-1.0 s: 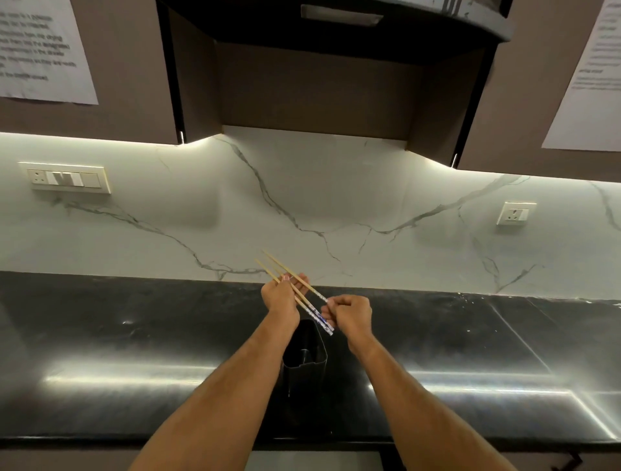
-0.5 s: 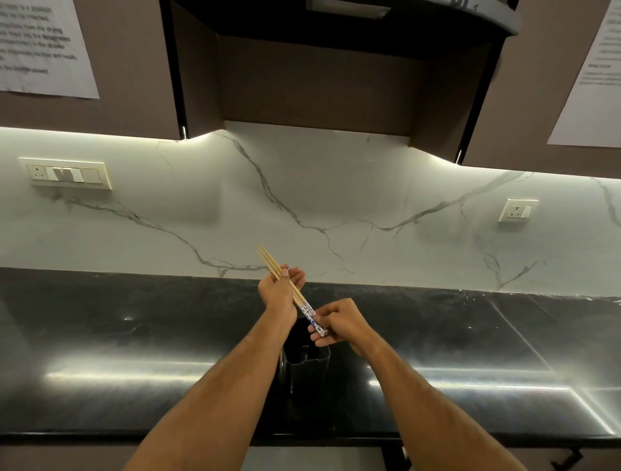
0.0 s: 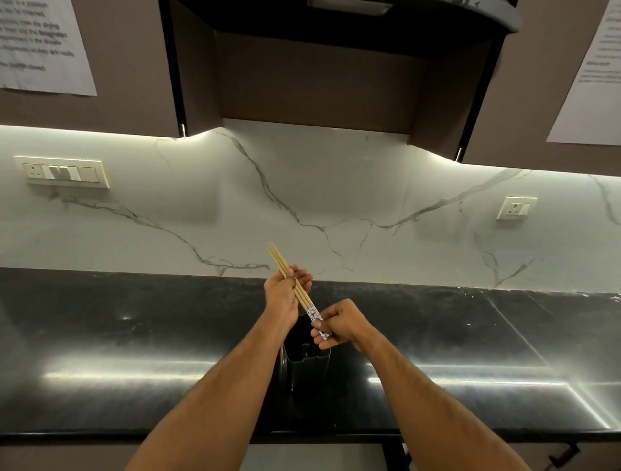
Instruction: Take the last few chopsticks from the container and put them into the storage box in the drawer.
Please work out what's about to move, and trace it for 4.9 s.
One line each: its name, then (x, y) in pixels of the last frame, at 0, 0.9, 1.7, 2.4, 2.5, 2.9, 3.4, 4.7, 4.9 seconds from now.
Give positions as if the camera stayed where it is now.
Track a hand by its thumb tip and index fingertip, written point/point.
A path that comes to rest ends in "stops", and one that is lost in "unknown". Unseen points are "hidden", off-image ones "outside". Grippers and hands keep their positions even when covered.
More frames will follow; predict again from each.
bunch of wooden chopsticks with blue-patterned ends: (298, 289) (296, 318) (296, 339) (300, 363) (302, 367) (326, 421) outside outside outside
left hand: (290, 273)/(299, 269) (301, 324)/(304, 316) (303, 345)/(305, 343) (295, 373)/(299, 363) (298, 375)/(301, 367) (321, 433)/(322, 421) outside outside outside
right hand: (315, 325)/(315, 325) (343, 320)/(343, 325) (345, 339)/(344, 346) (345, 364)/(347, 367) (349, 366)/(349, 368) (368, 427)/(367, 419) outside outside outside

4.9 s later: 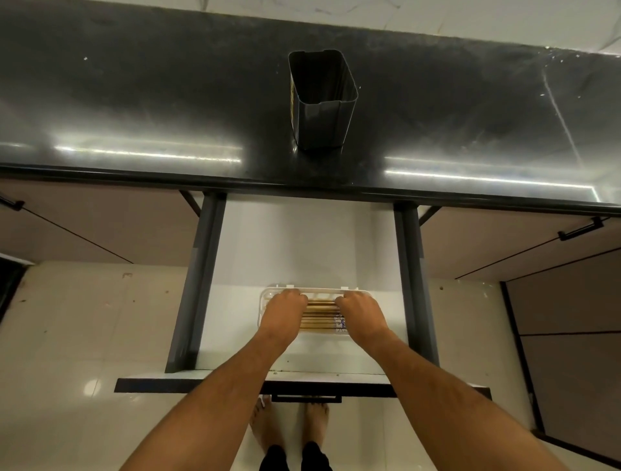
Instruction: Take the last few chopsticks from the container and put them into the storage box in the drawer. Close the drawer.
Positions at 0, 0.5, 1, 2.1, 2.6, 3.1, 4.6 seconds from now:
clear plastic storage box: (315, 311) (315, 311) (315, 311) (315, 316) (323, 331) (314, 235) (314, 235)
kitchen drawer with white interior: (307, 293) (307, 293) (307, 293) (307, 293) (307, 293) (307, 311) (308, 234)
left hand: (293, 310)/(302, 302) (295, 315)/(301, 299) (286, 287)/(287, 276) (258, 294)/(265, 299) (284, 305)/(271, 289) (290, 406)/(281, 376) (294, 300)/(302, 278)
right hand: (335, 317)/(335, 301) (334, 315)/(335, 302) (365, 282)/(369, 275) (369, 302)/(364, 305) (363, 307)/(372, 300) (339, 404)/(355, 371) (321, 293)/(315, 285)

